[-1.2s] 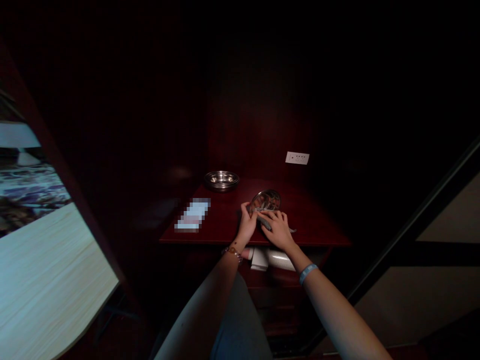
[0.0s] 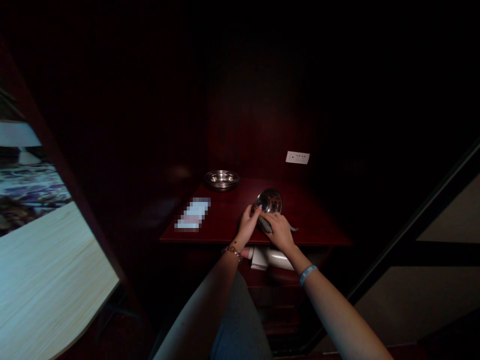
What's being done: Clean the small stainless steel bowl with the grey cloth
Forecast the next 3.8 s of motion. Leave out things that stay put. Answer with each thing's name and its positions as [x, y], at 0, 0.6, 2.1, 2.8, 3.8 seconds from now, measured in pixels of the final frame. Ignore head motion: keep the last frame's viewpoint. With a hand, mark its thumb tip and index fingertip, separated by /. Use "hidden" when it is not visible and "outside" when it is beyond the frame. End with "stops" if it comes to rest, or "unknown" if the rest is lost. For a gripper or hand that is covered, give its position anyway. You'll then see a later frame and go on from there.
left hand: [261, 208]/[261, 209] [256, 205]/[260, 207] [257, 206]/[256, 197] [255, 205]/[255, 205] [258, 208]/[261, 206]

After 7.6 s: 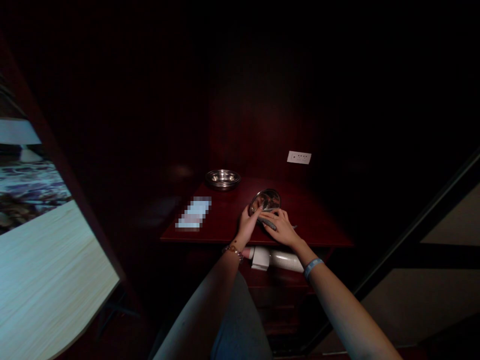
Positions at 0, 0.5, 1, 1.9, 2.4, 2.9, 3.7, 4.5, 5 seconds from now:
right hand: [265, 226]/[258, 216] [267, 221]/[263, 216] [268, 220]/[265, 213] [266, 224]/[260, 214] [269, 220]/[265, 210] [266, 224]/[259, 216] [271, 219]/[269, 211] [267, 225]/[260, 215] [264, 226]/[259, 215]

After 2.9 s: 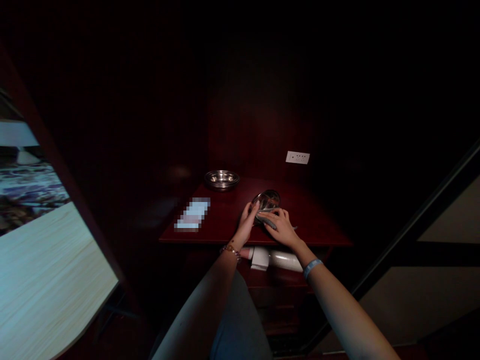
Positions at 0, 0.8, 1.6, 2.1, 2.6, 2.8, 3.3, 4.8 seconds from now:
left hand: [258, 205]/[259, 203] [264, 214]/[261, 208] [263, 209]/[261, 207] [259, 206]/[259, 207] [265, 209]/[261, 205] [269, 214]/[261, 202] [262, 208]/[261, 206] [257, 204]/[258, 203]
right hand: [265, 224]/[258, 216] [270, 219]/[268, 211] [266, 225]/[259, 215] [263, 226]/[258, 215] [268, 226]/[259, 215] [268, 226]/[260, 216] [267, 226]/[262, 215] [265, 231]/[257, 216]

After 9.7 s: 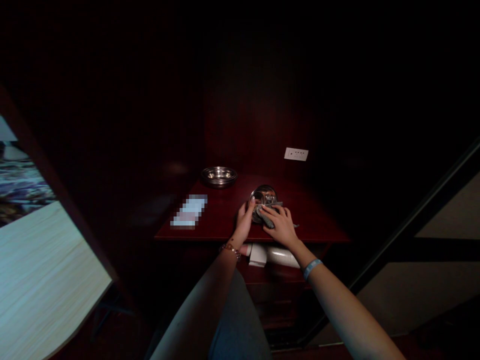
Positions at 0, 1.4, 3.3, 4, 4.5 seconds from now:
small stainless steel bowl: [263, 201] [267, 201] [266, 202] [268, 205] [273, 208]
left hand: [254, 200]/[258, 201] [262, 206]/[262, 204] [259, 204]/[261, 207] [261, 205]/[263, 210] [265, 207]/[267, 213]
right hand: [265, 226]/[259, 211] [261, 225]/[261, 211] [268, 217]/[264, 214] stops

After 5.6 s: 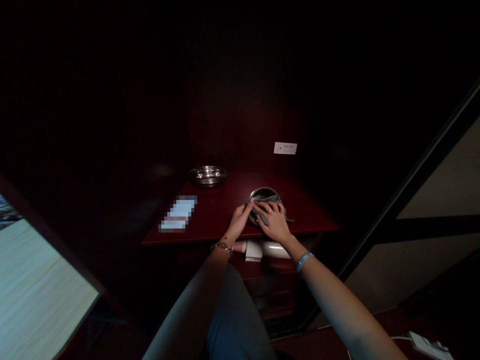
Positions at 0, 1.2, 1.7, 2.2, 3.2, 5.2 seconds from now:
small stainless steel bowl: [264, 201] [259, 199] [242, 192] [249, 193] [249, 194] [256, 190]
grey cloth: [267, 209] [260, 213] [274, 192] [268, 196] [255, 203] [260, 201]
left hand: [253, 201]/[258, 207] [247, 199]/[253, 201] [235, 198]/[236, 195] [246, 202]/[243, 197] [244, 202]/[248, 203] [248, 200]/[241, 187]
right hand: [258, 218]/[253, 206] [255, 222]/[251, 208] [282, 193]/[278, 189] unknown

